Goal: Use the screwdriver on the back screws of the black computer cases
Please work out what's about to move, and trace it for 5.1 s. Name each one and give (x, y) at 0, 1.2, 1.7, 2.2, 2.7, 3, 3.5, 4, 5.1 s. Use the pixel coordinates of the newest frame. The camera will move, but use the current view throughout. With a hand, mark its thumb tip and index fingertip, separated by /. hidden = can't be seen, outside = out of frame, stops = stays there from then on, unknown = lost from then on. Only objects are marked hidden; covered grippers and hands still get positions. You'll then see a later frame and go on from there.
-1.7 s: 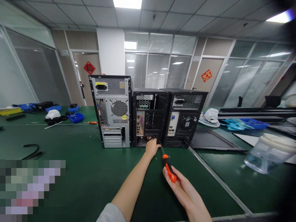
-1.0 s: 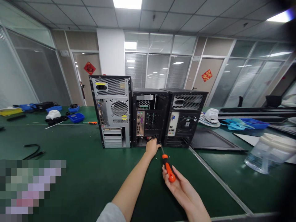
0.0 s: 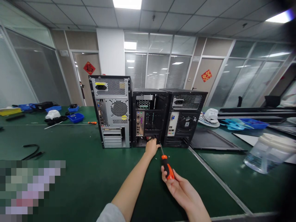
right hand: (169, 170)/(165, 164) (176, 165)/(166, 162) (170, 165)/(173, 165) (170, 165)/(171, 164) (170, 164)/(167, 162) (171, 165)/(167, 162) (170, 167)/(163, 162) (169, 168)/(165, 161) (171, 162)/(167, 160)

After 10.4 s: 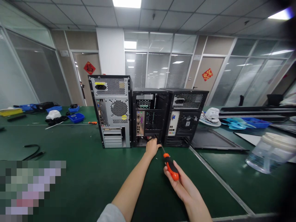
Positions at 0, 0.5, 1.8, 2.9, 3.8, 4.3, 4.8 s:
right hand: (171, 162)/(169, 161) (170, 164)/(166, 162) (169, 167)/(164, 160) (169, 166)/(165, 161) (161, 169)/(165, 161) (165, 166)/(168, 163) (169, 165)/(169, 161)

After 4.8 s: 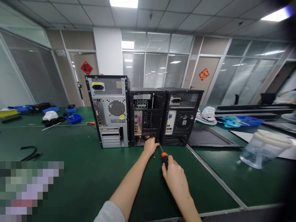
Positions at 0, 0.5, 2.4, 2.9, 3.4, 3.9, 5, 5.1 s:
orange and black screwdriver: (165, 158) (165, 158) (162, 159) (163, 159) (164, 159) (163, 159) (173, 169) (173, 169)
left hand: (158, 144)/(156, 141) (158, 144)/(156, 140) (158, 144)/(156, 141) (158, 144)/(156, 141) (158, 144)/(156, 141) (157, 145)/(155, 143) (153, 160)/(154, 163) (153, 160)/(154, 163)
right hand: (166, 163)/(166, 160) (166, 162)/(166, 160) (160, 158)/(166, 162) (161, 157)/(167, 162) (162, 157)/(169, 162) (162, 158)/(167, 162) (173, 177)/(175, 172) (173, 178)/(175, 172)

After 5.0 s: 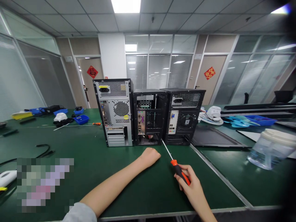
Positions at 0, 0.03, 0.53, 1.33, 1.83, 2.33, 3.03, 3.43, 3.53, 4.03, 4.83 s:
orange and black screwdriver: (176, 166) (176, 166) (176, 168) (176, 169) (178, 170) (179, 172) (178, 171) (181, 169) (184, 166) (194, 148) (196, 131)
small silver screw: hidden hidden hidden (158, 142) (157, 142) (158, 144) (157, 144) (157, 139) (161, 136) (174, 119) (178, 109)
left hand: (156, 158)/(157, 161) (156, 158)/(157, 161) (163, 149)/(162, 149) (158, 137)/(157, 141) (158, 138)/(156, 142) (159, 141)/(157, 142) (158, 143)/(156, 143) (156, 136)/(159, 135) (156, 132)/(158, 133) (162, 108)/(164, 104) (170, 105)/(172, 90)
right hand: (176, 173)/(178, 169) (176, 174)/(178, 169) (179, 179)/(178, 170) (179, 180)/(178, 171) (182, 181)/(179, 171) (184, 184)/(181, 173) (184, 183)/(180, 171) (186, 180)/(184, 169) (188, 177)/(187, 167) (195, 157)/(198, 149) (197, 139)/(199, 131)

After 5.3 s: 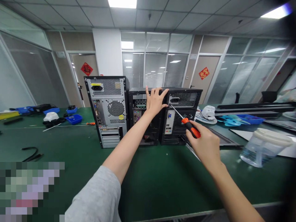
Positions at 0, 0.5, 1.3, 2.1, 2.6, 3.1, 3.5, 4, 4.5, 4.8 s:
orange and black screwdriver: (186, 122) (184, 119) (180, 109) stops
right hand: (189, 130)/(189, 121) (187, 127)/(187, 118) (191, 115)/(188, 115) (187, 113)/(190, 115) (186, 112)/(189, 114) (183, 116)/(191, 110) (195, 116)/(192, 115) (188, 117)/(192, 117) (188, 115)/(194, 117) (185, 113)/(193, 117)

